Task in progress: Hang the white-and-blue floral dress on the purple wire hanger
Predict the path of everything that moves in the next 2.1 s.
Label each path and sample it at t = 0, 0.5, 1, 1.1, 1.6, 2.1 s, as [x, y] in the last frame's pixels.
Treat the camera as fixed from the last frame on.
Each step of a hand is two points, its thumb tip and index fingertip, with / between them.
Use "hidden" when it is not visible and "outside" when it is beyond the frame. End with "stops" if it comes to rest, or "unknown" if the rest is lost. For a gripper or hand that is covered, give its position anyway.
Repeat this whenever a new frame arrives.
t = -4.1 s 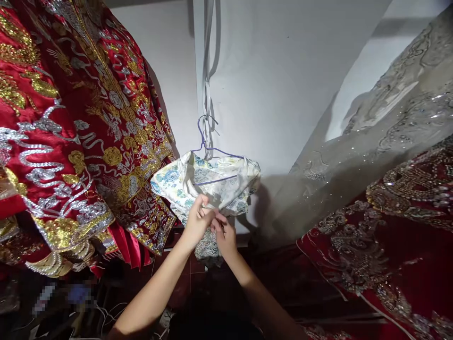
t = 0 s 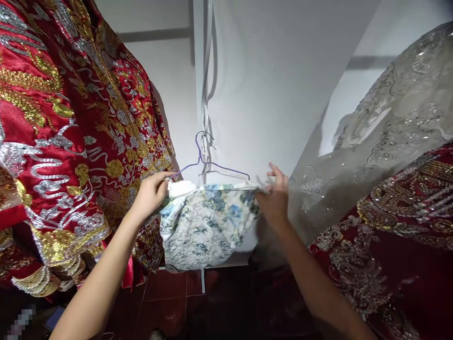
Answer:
white-and-blue floral dress: [207, 225] [217, 228] [203, 223] [203, 221] [191, 303] [201, 247]
purple wire hanger: [205, 168] [205, 168] [205, 168] [205, 168] [180, 235] [227, 180]
left hand: [170, 182]/[177, 176] [171, 167]/[166, 173] [171, 174]/[169, 179] [175, 171]/[172, 175] [207, 195]/[210, 208] [166, 210]/[182, 212]

